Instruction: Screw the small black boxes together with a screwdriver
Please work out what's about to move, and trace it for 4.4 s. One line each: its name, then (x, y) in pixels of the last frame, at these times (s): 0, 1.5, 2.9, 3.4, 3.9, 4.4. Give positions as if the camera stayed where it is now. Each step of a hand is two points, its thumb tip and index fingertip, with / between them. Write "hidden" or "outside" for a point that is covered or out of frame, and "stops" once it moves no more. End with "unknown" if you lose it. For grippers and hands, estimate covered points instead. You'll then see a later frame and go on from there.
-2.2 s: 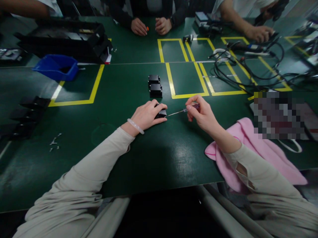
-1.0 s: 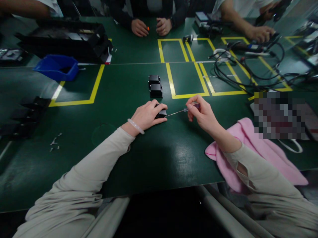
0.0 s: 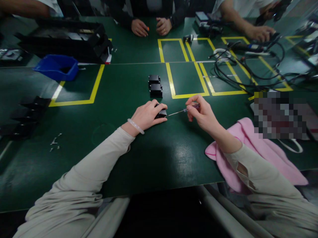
right hand: (185, 105)/(189, 106) (186, 105)/(189, 107) (187, 99)/(190, 104) (184, 95)/(188, 104) (183, 102)/(186, 103) (184, 102)/(186, 105)

